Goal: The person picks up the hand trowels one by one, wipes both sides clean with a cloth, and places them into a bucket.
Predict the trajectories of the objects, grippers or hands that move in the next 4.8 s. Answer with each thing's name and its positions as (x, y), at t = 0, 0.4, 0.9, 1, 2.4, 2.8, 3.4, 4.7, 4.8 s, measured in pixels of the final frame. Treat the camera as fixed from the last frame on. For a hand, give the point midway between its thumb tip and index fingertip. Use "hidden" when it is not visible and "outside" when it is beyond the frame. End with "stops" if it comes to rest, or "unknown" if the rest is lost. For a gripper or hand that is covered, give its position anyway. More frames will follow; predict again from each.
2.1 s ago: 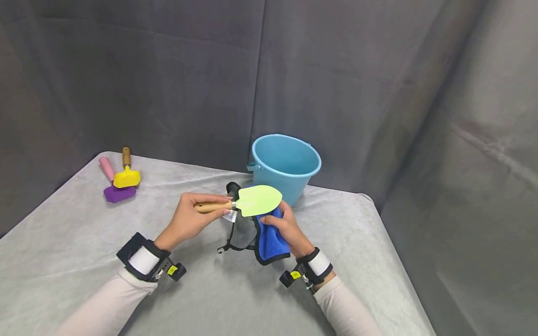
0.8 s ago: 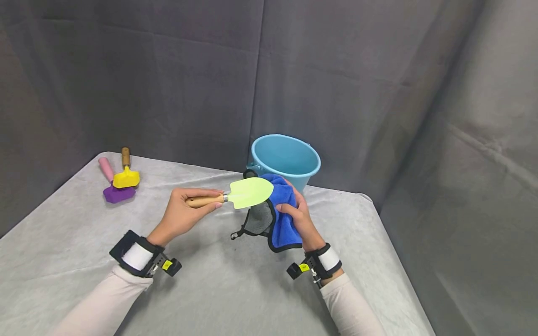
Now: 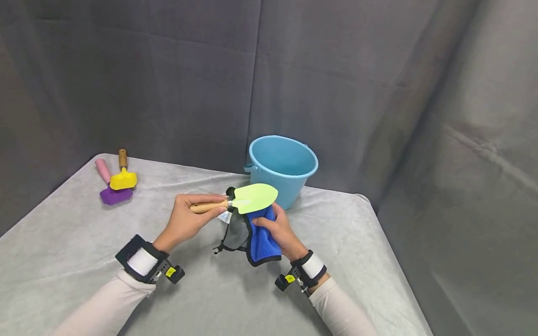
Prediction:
blue and grey cloth: (259, 235) (256, 239) (259, 239) (260, 237) (276, 212) (273, 223) (260, 236) (268, 231) (269, 232)
right hand: (256, 208) (254, 210) (257, 207) (257, 207) (278, 189) (271, 194) (257, 207) (264, 200) (264, 199)

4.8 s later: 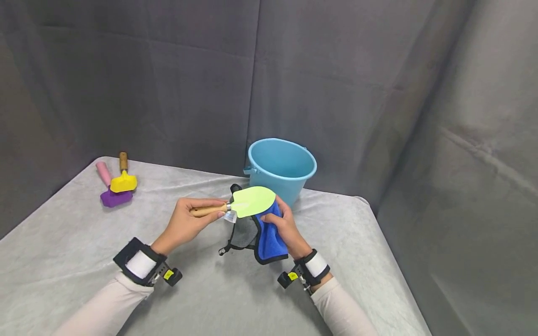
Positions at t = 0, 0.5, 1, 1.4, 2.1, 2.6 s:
light green trowel with wooden handle: (243, 203) (241, 202) (240, 201) (241, 202) (238, 197) (242, 177)
blue and grey cloth: (267, 234) (273, 226) (276, 219) (273, 224) (276, 215) (275, 214)
left hand: (228, 207) (226, 206) (225, 205) (225, 206) (221, 202) (227, 183)
right hand: (263, 202) (270, 197) (275, 194) (271, 197) (278, 192) (279, 192)

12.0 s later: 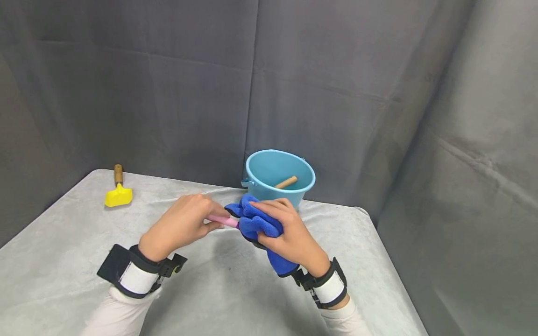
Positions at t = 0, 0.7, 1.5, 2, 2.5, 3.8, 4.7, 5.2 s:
blue and grey cloth: (260, 227) (251, 232) (256, 235) (257, 232) (272, 229) (250, 239) (255, 239) (260, 236)
purple trowel with pink handle: (234, 222) (226, 223) (233, 232) (232, 229) (240, 229) (224, 232) (230, 233) (234, 232)
left hand: (234, 223) (229, 222) (225, 222) (222, 223) (226, 223) (229, 232) (233, 229) (225, 224)
right hand: (255, 216) (246, 226) (250, 227) (254, 224) (266, 220) (243, 232) (250, 231) (256, 228)

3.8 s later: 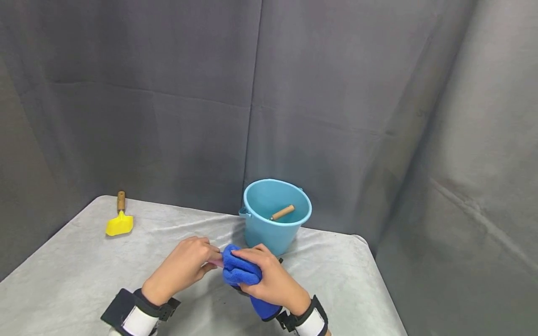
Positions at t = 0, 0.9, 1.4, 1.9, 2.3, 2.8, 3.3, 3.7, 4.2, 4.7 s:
blue and grey cloth: (245, 271) (251, 270) (255, 266) (261, 264) (265, 263) (277, 257) (267, 254) (252, 268) (254, 268) (258, 265)
purple trowel with pink handle: (219, 262) (226, 264) (230, 262) (231, 260) (232, 258) (234, 264) (239, 270) (226, 266) (230, 264) (231, 262)
left hand: (224, 262) (228, 259) (221, 254) (219, 252) (217, 251) (217, 255) (225, 260) (231, 262) (225, 258) (223, 254)
right hand: (239, 263) (245, 262) (251, 258) (255, 257) (260, 255) (271, 244) (264, 241) (248, 257) (251, 258) (255, 256)

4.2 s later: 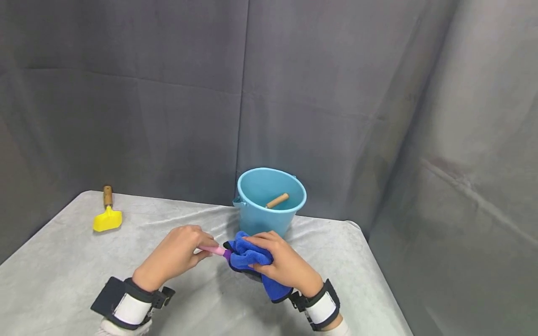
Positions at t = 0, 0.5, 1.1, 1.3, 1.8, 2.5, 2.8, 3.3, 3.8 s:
blue and grey cloth: (251, 257) (255, 254) (272, 250) (278, 246) (269, 243) (247, 258) (245, 259) (252, 255) (261, 250)
right hand: (249, 248) (252, 245) (266, 240) (272, 235) (267, 228) (241, 248) (240, 252) (249, 248) (257, 244)

